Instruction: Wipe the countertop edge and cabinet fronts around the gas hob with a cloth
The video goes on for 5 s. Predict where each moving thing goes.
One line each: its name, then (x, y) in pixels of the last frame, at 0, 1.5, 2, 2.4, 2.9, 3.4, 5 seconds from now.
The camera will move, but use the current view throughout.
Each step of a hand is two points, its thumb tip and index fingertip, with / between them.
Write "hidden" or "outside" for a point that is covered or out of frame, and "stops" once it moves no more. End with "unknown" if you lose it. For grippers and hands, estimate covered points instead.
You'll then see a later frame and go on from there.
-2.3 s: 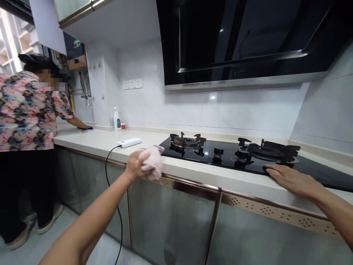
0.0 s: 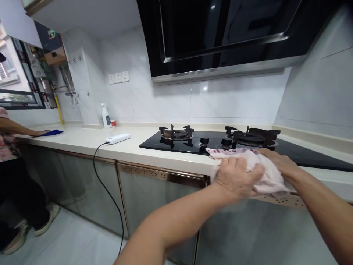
pale pink cloth: (251, 171) (244, 170) (218, 172) (192, 170) (265, 175) (346, 189) hidden
left hand: (264, 187)/(253, 166) (253, 184)/(245, 163) (218, 177)/(216, 157) (190, 149)/(191, 148) (195, 155)/(190, 146) (197, 155)/(191, 148) (195, 155)/(192, 151)

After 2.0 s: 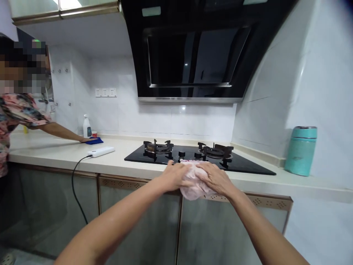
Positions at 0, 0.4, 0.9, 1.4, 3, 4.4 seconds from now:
pale pink cloth: (194, 180) (173, 180) (226, 181) (270, 188) hidden (245, 184)
left hand: (194, 184)/(192, 167) (172, 162)/(173, 161) (176, 166)/(172, 159) (177, 166)/(173, 161) (176, 166)/(173, 163) (175, 165)/(174, 164)
right hand: (196, 173)/(195, 167) (170, 179)/(172, 166) (231, 179)/(232, 172) (268, 171)/(271, 175) unknown

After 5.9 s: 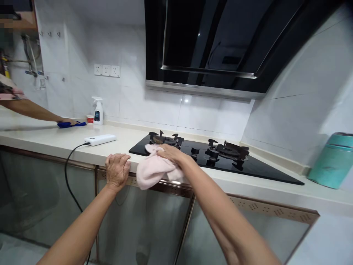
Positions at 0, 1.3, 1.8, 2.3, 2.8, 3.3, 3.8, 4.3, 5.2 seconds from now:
pale pink cloth: (156, 168) hidden (222, 181) (140, 171) (142, 169) (203, 180) (190, 178) (178, 175) (152, 160)

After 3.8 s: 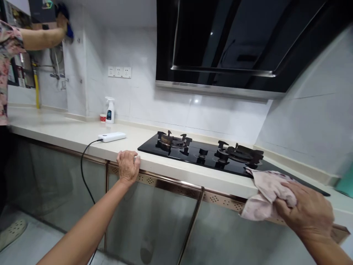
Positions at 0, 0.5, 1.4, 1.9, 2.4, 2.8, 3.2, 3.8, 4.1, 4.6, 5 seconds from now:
pale pink cloth: (197, 177) (184, 174) (160, 157) (174, 160) (177, 160) (175, 160) (172, 161) (172, 158) (170, 159) (177, 161) (176, 162)
left hand: (138, 157)/(138, 155) (138, 157)/(139, 156) (138, 156)/(138, 156) (177, 158)/(174, 149) (196, 172)/(191, 158) (185, 174)/(187, 157) (183, 176)/(185, 156) (182, 167)/(183, 159) (179, 173)/(186, 161) (186, 178)/(192, 164) (179, 176)/(189, 163)

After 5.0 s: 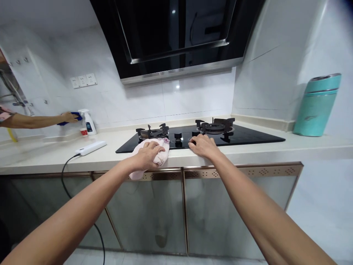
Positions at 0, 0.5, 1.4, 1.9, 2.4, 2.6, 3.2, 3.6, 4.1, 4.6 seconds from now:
pale pink cloth: (152, 155) (151, 154) (170, 150) (134, 154) (99, 163) (120, 169) (172, 162) (96, 170) (135, 168) (188, 164)
left hand: (157, 167)/(164, 151) (160, 167)/(165, 152) (193, 149)/(188, 145) (141, 142)/(140, 142) (99, 150)/(100, 154) (126, 152)/(126, 151) (184, 163)/(178, 153) (98, 156)/(99, 154) (141, 156)/(138, 152) (205, 154)/(195, 143)
right hand: (190, 143)/(190, 144) (190, 143)/(190, 144) (190, 144)/(191, 145) (192, 144)/(191, 145) (191, 144)/(190, 145) (190, 142)/(189, 145) (192, 142)/(193, 146) (190, 145)/(192, 146) (188, 140)/(190, 146) (197, 132)/(192, 141)

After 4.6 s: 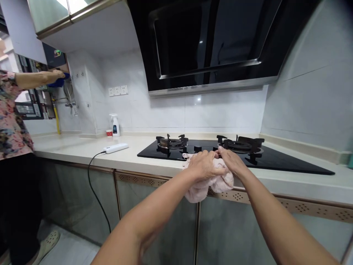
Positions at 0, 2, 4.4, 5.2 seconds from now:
pale pink cloth: (208, 179) hidden (164, 183) (158, 195)
left hand: (229, 172)/(218, 158) (176, 189)/(169, 172) (157, 187)/(153, 183) (169, 187)/(156, 181)

